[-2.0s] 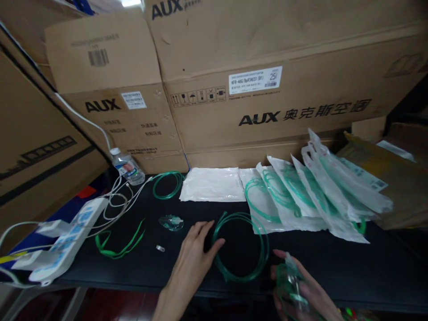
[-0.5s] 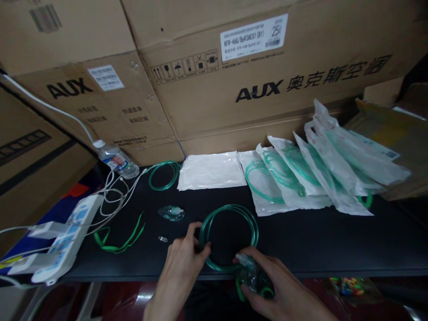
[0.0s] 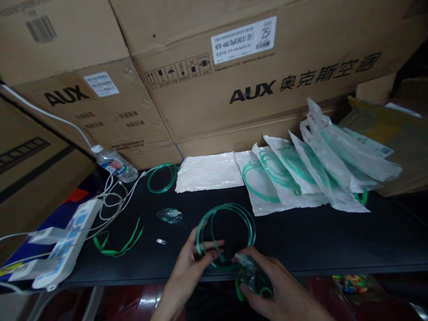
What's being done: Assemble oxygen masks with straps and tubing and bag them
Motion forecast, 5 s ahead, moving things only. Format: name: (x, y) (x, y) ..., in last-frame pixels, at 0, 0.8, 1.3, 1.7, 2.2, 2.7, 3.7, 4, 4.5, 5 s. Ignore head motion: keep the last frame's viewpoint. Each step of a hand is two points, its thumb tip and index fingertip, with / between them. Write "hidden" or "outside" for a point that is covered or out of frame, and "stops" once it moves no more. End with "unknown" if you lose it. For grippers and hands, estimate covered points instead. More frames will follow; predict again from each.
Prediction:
clear green oxygen mask with strap: (251, 275) (252, 251) (255, 249) (251, 255) (253, 258) (261, 261) (259, 270) (257, 274) (256, 271) (245, 244)
left hand: (218, 249)/(207, 223) (219, 246)/(224, 244) (224, 241)/(231, 235) (224, 244)/(233, 237) (225, 247)/(234, 242) (230, 259)/(237, 250) (235, 266)/(240, 260) (234, 267)/(238, 264) (237, 273)/(238, 267) (209, 224)/(210, 212)
right hand: (246, 288)/(233, 272) (240, 256)/(238, 252) (265, 231)/(244, 224) (246, 249)/(239, 244) (245, 254)/(244, 255) (248, 261)/(244, 264) (244, 267)/(238, 269) (245, 265)/(244, 262) (245, 273)/(233, 272) (255, 257)/(224, 245)

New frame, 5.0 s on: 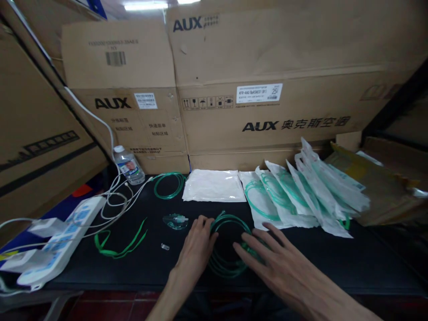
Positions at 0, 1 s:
coil of green tubing: (229, 245) (228, 256)
left hand: (213, 233)/(215, 222) (226, 222)/(232, 224)

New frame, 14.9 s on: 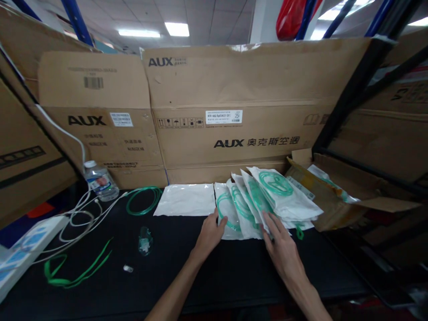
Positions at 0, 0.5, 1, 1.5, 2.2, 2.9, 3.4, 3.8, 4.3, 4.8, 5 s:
clear green oxygen mask without strap: (145, 241) (145, 241) (145, 241) (160, 242) (207, 272) (204, 272) (206, 268) stops
small metal nose clip: (128, 268) (128, 268) (128, 268) (126, 273) (191, 263) (190, 264) (185, 248) (189, 252) (194, 259) (197, 265) (198, 264)
left hand: (225, 217)/(224, 210) (222, 224)/(221, 214) (143, 282)/(152, 275) (121, 271)/(131, 263) (194, 258)/(191, 264) (194, 256)/(199, 256) (186, 250)/(184, 237) (190, 254)/(190, 244) (196, 264)/(197, 252) (200, 272)/(203, 258) (199, 272)/(202, 259)
right hand: (267, 231)/(261, 212) (269, 245)/(268, 224) (181, 277)/(178, 257) (150, 243)/(153, 240) (198, 276)/(196, 271) (194, 277)/(191, 269) (196, 272)/(198, 263) (196, 276)/(195, 265) (199, 273)/(200, 280) stops

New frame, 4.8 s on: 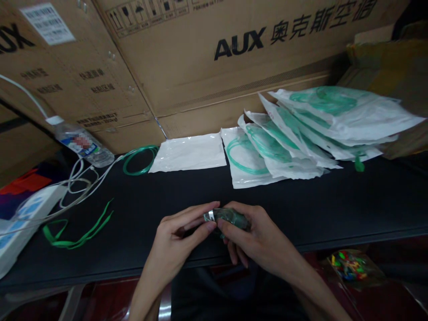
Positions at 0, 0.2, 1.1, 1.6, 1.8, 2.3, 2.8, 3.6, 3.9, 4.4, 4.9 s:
left hand: (216, 223)/(218, 206) (215, 224)/(217, 207) (213, 223)/(215, 208) (214, 222)/(214, 208) (213, 221)/(214, 206) (213, 222)/(214, 206) (213, 223)/(214, 208) (212, 224)/(212, 210) (213, 223)/(212, 207) (213, 223)/(210, 204) (211, 224)/(212, 210)
right hand: (217, 226)/(220, 232) (217, 227)/(219, 233) (219, 220)/(219, 219) (219, 223)/(217, 218) (221, 225)/(217, 217) (219, 219)/(217, 213) (218, 220)/(216, 217) (218, 223)/(216, 219) (218, 224)/(213, 215) (220, 228)/(214, 213) (219, 225)/(213, 211)

